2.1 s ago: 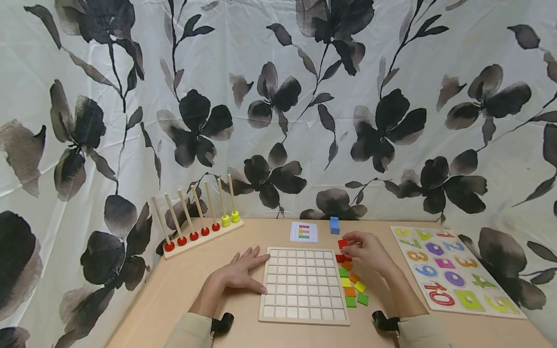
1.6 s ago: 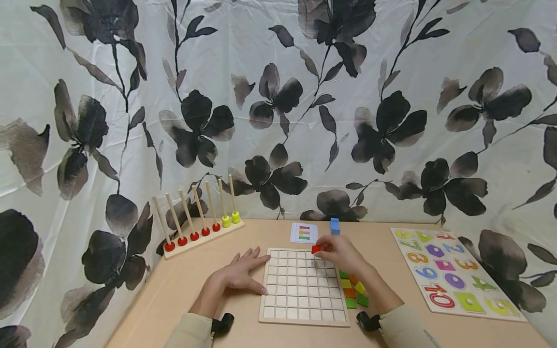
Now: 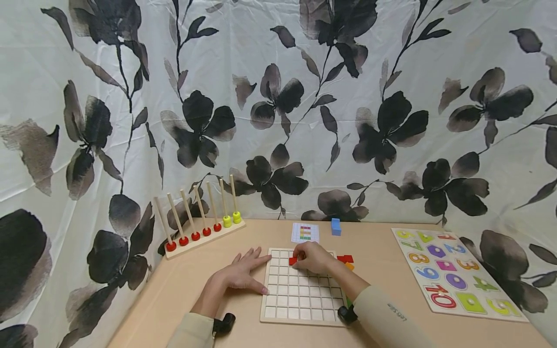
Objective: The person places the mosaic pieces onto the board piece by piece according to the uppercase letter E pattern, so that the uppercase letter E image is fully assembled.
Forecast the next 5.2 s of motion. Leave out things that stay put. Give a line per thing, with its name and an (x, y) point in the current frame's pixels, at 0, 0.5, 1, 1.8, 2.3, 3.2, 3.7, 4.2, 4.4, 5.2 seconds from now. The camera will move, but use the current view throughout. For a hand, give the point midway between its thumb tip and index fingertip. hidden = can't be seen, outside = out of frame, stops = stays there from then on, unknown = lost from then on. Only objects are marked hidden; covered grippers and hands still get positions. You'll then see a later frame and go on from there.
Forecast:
red square tile: (341, 258) (341, 258) (341, 258) (341, 258) (341, 258) (341, 258) (342, 258) (341, 255) (342, 253) (327, 245)
right hand: (292, 266) (292, 266) (294, 255) (323, 238) (335, 244) (338, 257) (338, 260) (338, 259) (338, 257) (327, 246)

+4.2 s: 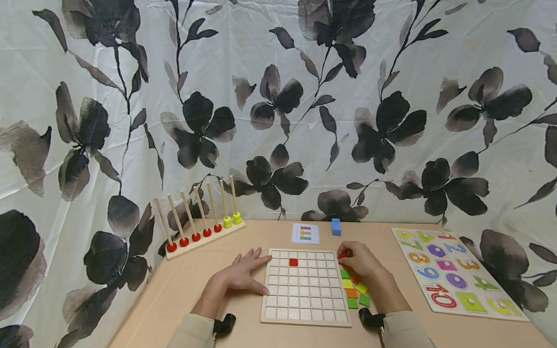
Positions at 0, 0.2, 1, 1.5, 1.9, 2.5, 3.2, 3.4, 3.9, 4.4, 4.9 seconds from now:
red square tile: (341, 255) (342, 253) (327, 245) (320, 244) (313, 244) (308, 252) (304, 261) stops
right hand: (338, 259) (338, 257) (327, 246) (319, 247) (311, 247) (305, 256) (302, 265) (302, 265) (301, 266) (302, 265) (303, 261)

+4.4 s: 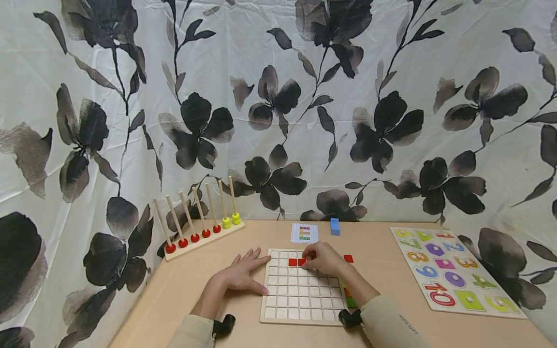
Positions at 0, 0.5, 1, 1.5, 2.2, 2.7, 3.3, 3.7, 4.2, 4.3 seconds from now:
red square tile: (348, 258) (348, 258) (348, 258) (348, 258) (348, 258) (348, 258) (350, 256) (351, 253) (341, 250) (340, 250)
right hand: (301, 265) (302, 260) (314, 250) (325, 244) (344, 251) (347, 258) (347, 260) (349, 257) (341, 249) (340, 248)

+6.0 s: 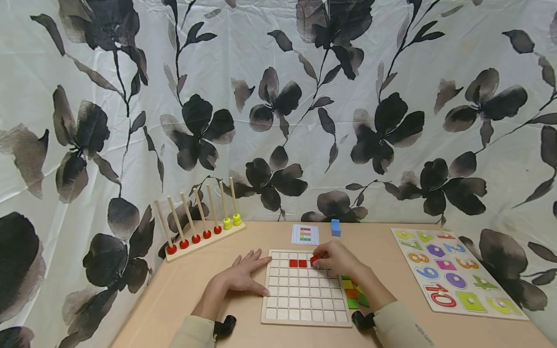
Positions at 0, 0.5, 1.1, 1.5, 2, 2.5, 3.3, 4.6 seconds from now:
right hand: (312, 263) (309, 265) (308, 265) (309, 266) (313, 258) (323, 256) (344, 269) (345, 286)

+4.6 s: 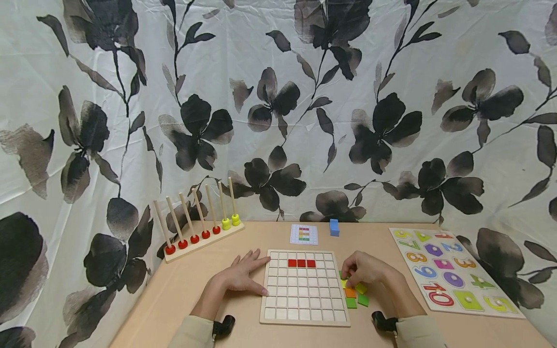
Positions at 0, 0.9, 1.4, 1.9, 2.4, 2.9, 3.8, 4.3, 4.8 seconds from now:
yellow square tile: (344, 283) (344, 284) (344, 283) (344, 282) (344, 280) (334, 268) (311, 266) (297, 267) (294, 269)
right hand: (343, 285) (343, 287) (343, 288) (344, 285) (341, 278) (331, 266) (307, 268) (296, 272) (293, 274)

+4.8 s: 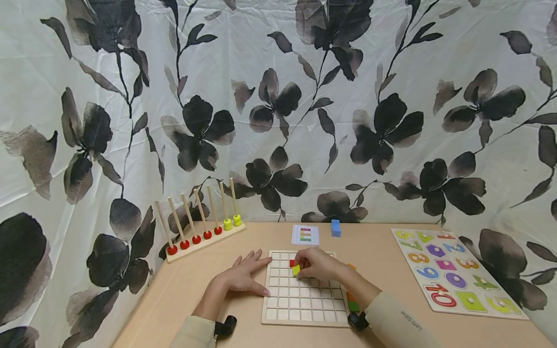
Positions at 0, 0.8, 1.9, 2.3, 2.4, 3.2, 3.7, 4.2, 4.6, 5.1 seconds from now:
right hand: (294, 274) (293, 276) (302, 265) (315, 258) (319, 257) (345, 255) (349, 262) (349, 270) stops

